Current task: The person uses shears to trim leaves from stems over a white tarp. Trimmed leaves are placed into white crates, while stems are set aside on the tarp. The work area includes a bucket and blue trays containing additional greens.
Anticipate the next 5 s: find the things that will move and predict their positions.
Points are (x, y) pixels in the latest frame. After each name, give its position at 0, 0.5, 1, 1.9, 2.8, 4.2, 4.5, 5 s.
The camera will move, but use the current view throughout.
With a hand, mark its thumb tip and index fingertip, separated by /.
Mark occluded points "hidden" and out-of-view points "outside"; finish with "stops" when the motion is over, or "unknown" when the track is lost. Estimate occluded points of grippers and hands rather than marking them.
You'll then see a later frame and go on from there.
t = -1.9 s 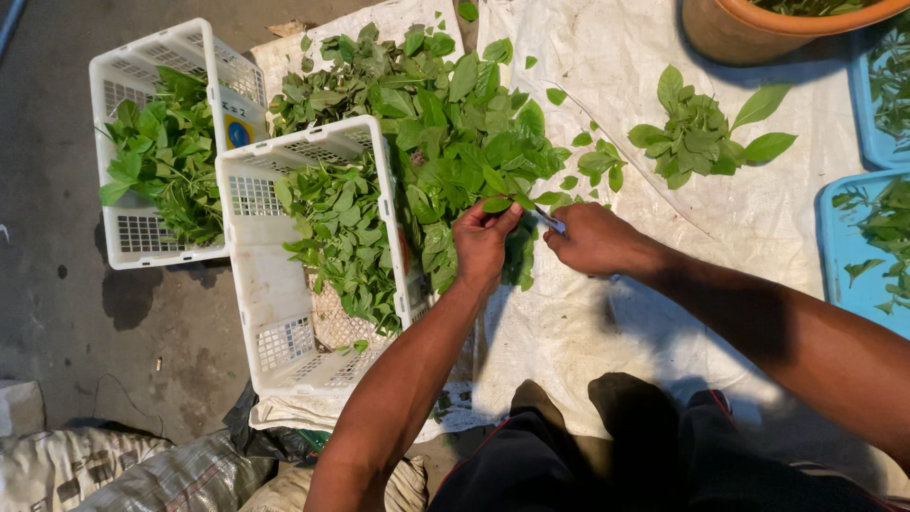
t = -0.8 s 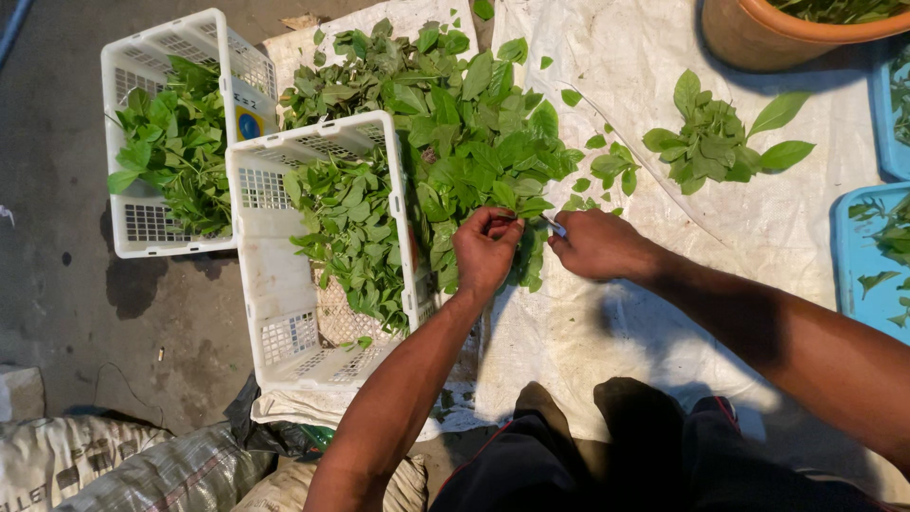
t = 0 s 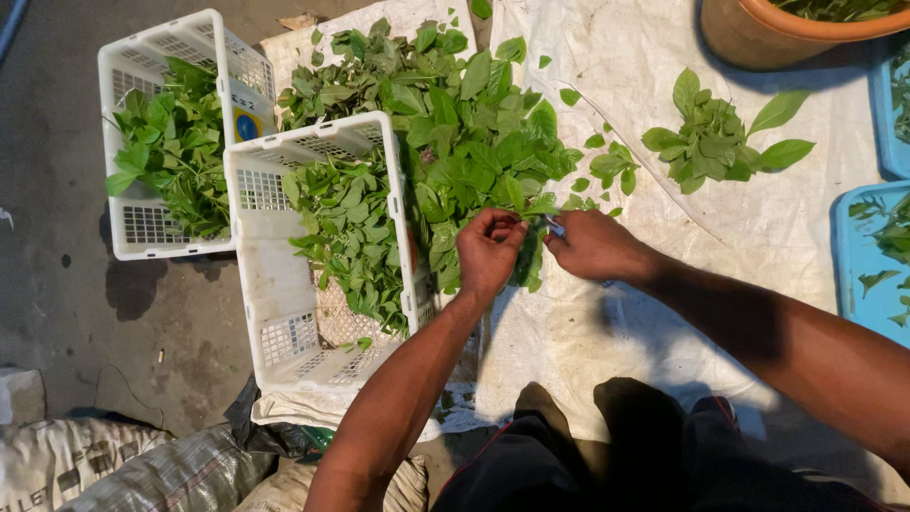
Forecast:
blue-handled shears: (555, 226) (562, 219) (568, 223) (567, 245) (670, 243) (666, 174) (652, 187) (658, 210)
leafy green sprig: (523, 205) (524, 216) (520, 229) (528, 233) (642, 235) hidden hidden hidden
small green sprig: hidden hidden hidden hidden hidden (615, 167) (599, 181) (553, 181)
left hand: (524, 225)/(517, 220) (521, 232)/(516, 223) (517, 249)/(526, 236) (517, 228)/(516, 218) (616, 264)/(616, 250) (580, 228)/(580, 218) (606, 204)/(607, 198) (549, 207)/(549, 192)
right hand: (550, 241)/(564, 239) (563, 239)/(565, 229) (570, 237)/(574, 229) (570, 269)/(557, 254) (639, 252)/(645, 254) (631, 185)/(631, 180) (620, 198)/(617, 196) (639, 224)/(650, 209)

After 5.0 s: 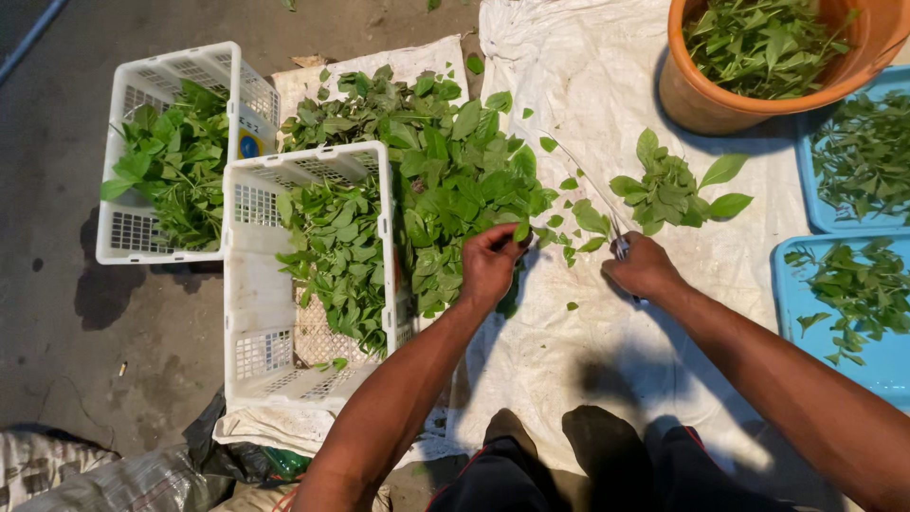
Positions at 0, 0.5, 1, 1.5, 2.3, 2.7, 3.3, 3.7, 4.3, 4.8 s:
blue-handled shears: (621, 249) (548, 237) (560, 230) (577, 220) (727, 301) (695, 284) (622, 225) (620, 229) (614, 220) (599, 225)
small green sprig: (529, 216) (511, 224) (511, 225) (533, 242) (680, 286) hidden hidden hidden hidden hidden
pale green sprig: (590, 218) (590, 218) (590, 218) (590, 218) (590, 218) (590, 218) (582, 225) (572, 223) (567, 209) (550, 215)
left hand: (525, 239)/(525, 226) (507, 241)/(509, 230) (506, 248)/(511, 236) (516, 257)/(517, 252) (630, 311)/(635, 304) (591, 281)/(591, 278) (570, 278)/(571, 276) (573, 253)/(577, 250) (560, 267)/(559, 247) (553, 249)/(551, 244)
right hand: (605, 261)/(615, 248) (533, 247)/(533, 242) (560, 256)/(558, 241) (562, 242)/(553, 235) (700, 296)/(694, 296) (672, 280)/(676, 285) (588, 227)/(598, 236) (587, 229)/(594, 233) (581, 219)/(588, 219) (568, 227)/(573, 224)

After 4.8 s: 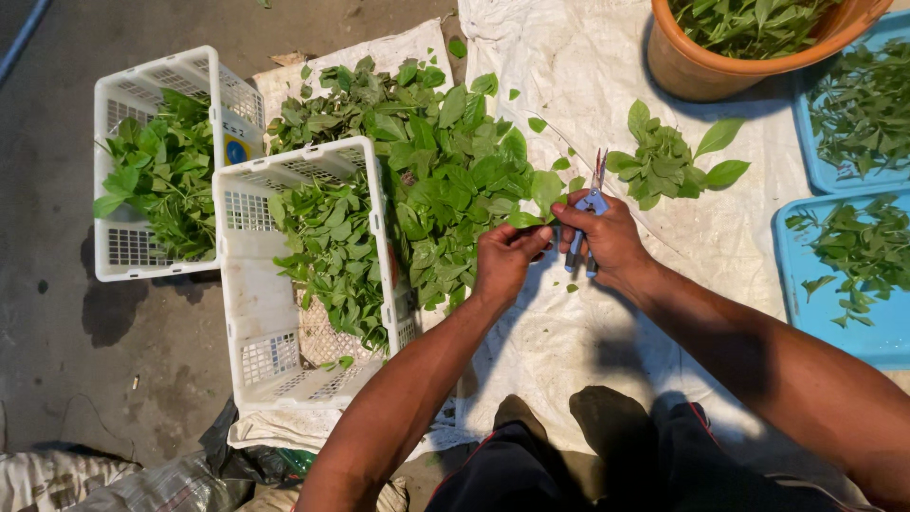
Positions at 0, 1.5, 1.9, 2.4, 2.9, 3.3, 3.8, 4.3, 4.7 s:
blue-handled shears: (591, 205) (550, 230) (562, 232) (577, 229) (801, 237) (769, 201) (770, 168) (676, 206) (637, 210)
pale green sprig: (542, 198) (522, 213) (522, 220) (540, 256) (744, 233) hidden hidden hidden hidden
sprig with large pointed leaves: (715, 158) (715, 158) (715, 158) (715, 158) (715, 158) (724, 162) (715, 169) (628, 215) (567, 210)
left hand: (547, 232)/(545, 227) (512, 236)/(508, 227) (512, 242)/(511, 233) (528, 260)/(529, 251) (590, 273)/(591, 257) (575, 263)/(577, 252) (592, 249)/(596, 249) (608, 244)/(619, 252) (577, 249)/(583, 249)
right hand: (560, 209)/(566, 205) (546, 248)/(546, 232) (564, 253)/(561, 241) (558, 248)/(555, 245) (764, 232)/(764, 225) (737, 184)/(741, 189) (728, 172)/(735, 170) (648, 213)/(646, 207) (608, 219)/(607, 217)

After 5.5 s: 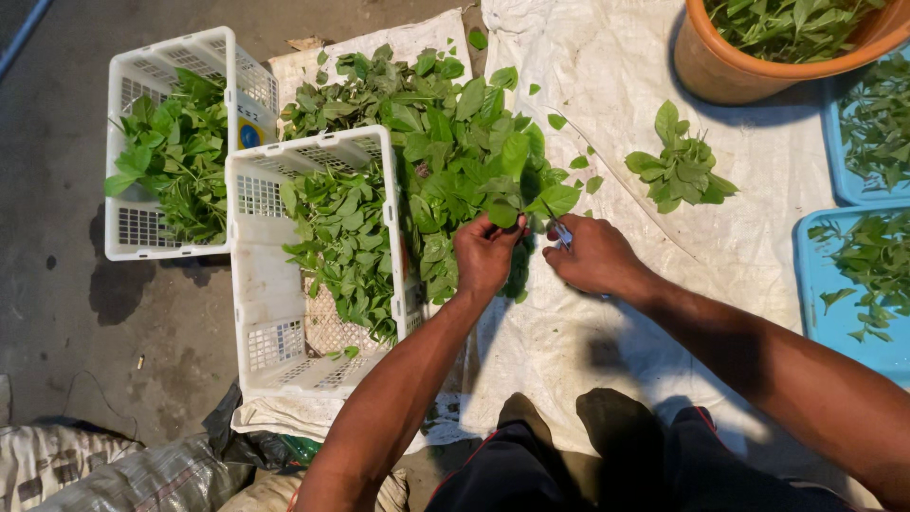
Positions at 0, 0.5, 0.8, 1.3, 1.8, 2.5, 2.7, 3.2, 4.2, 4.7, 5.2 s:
blue-handled shears: (562, 233) (566, 223) (560, 213) (566, 211) (577, 224) (597, 233) (647, 196) (687, 155) (731, 213) (633, 233) (607, 246)
sprig with large pointed leaves: (528, 189) (521, 191) (524, 196) (524, 203) (525, 208) (556, 230) (614, 201) hidden hidden hidden hidden
thin-stemmed green sprig: hidden hidden hidden hidden hidden hidden hidden hidden (657, 222) (566, 222) (557, 216)
left hand: (522, 220)/(523, 216) (500, 226)/(506, 216) (499, 231)/(504, 222) (506, 235)/(511, 225) (503, 239)/(509, 228) (559, 260)/(566, 263) (577, 263)/(584, 260) (557, 271)/(560, 267) (580, 267)/(581, 258) (577, 242)/(581, 226) (549, 238)/(555, 233)
right hand: (548, 254)/(557, 240) (554, 256)/(561, 236) (552, 245)/(561, 234) (574, 231)/(559, 211) (588, 240)/(580, 230) (564, 245)/(567, 241) (611, 203)/(614, 204) (667, 159)/(676, 141) (700, 220)/(698, 208) (603, 239)/(603, 225) (591, 263)/(589, 248)

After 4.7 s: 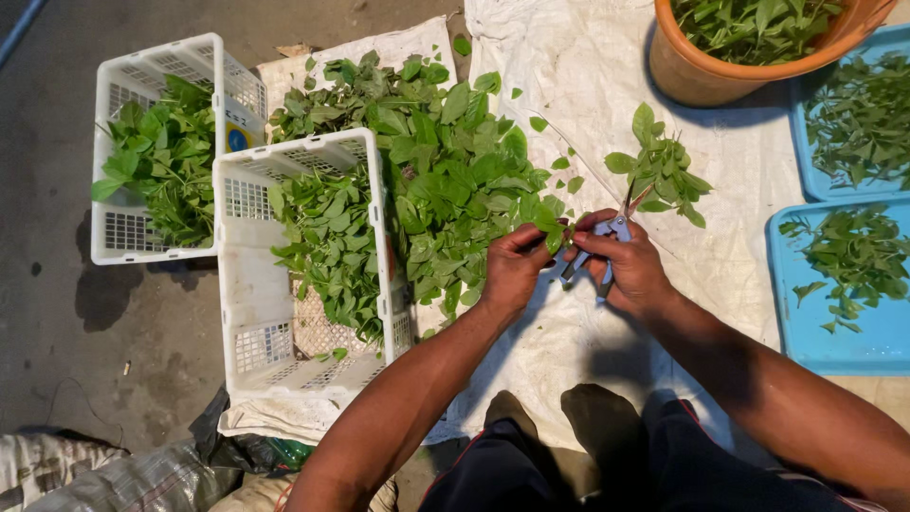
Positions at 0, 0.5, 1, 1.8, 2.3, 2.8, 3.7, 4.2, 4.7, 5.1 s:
blue-handled shears: (611, 232) (588, 245) (576, 237) (557, 241) (567, 243) (572, 244) (587, 238) (564, 272) (566, 267) (583, 241)
thin-stemmed green sprig: (547, 222) (539, 217) (536, 220) (533, 223) (529, 236) (532, 240) (537, 250) (535, 247) stops
left hand: (558, 241)/(562, 226) (532, 238)/(537, 233) (525, 247)/(532, 239) (515, 238)/(515, 236) (518, 240)/(526, 231) (524, 246)/(530, 231) (532, 248)/(541, 237) (528, 246)/(536, 232) stops
right hand: (583, 238)/(583, 224) (573, 261)/(571, 247) (573, 250)/(575, 240) (556, 246)/(569, 247) (541, 256)/(535, 247) (547, 253)/(545, 250) (565, 245)/(559, 248) (550, 266)/(551, 290) (551, 260)/(554, 284) (560, 244)/(556, 244)

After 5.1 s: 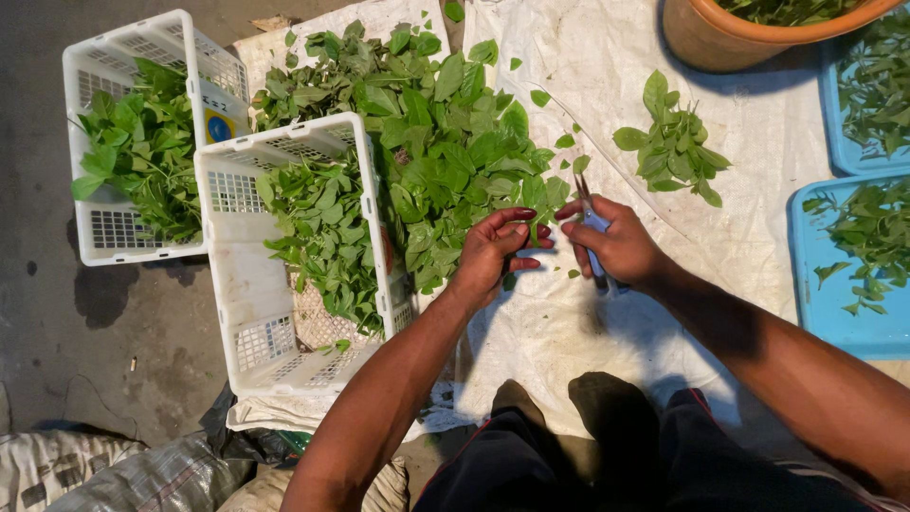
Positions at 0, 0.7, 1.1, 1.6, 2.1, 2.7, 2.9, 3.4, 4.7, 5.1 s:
blue-handled shears: (591, 223) (588, 216) (579, 253) (576, 254) (576, 251) (576, 252) (574, 249) (563, 245) (847, 267) (715, 282)
thin-stemmed green sprig: (536, 228) (546, 234) (533, 223) (532, 228) (533, 231) (532, 233) (529, 232) (532, 238) (802, 217) hidden
left hand: (525, 227)/(535, 213) (543, 240)/(546, 225) (524, 223)/(536, 216) (523, 225)/(535, 218) (526, 229)/(537, 221) (526, 229)/(538, 223) (522, 229)/(535, 221) (527, 234)/(541, 226) (569, 243)/(567, 238) (567, 225)/(570, 223)
right hand: (567, 228)/(562, 227) (561, 226)/(560, 230) (559, 264)/(564, 276) (557, 269)/(568, 281) (557, 262)/(569, 280) (558, 265)/(575, 279) (556, 261)/(566, 272) (553, 255)/(561, 255) (832, 241)/(831, 242) (692, 284)/(692, 273)

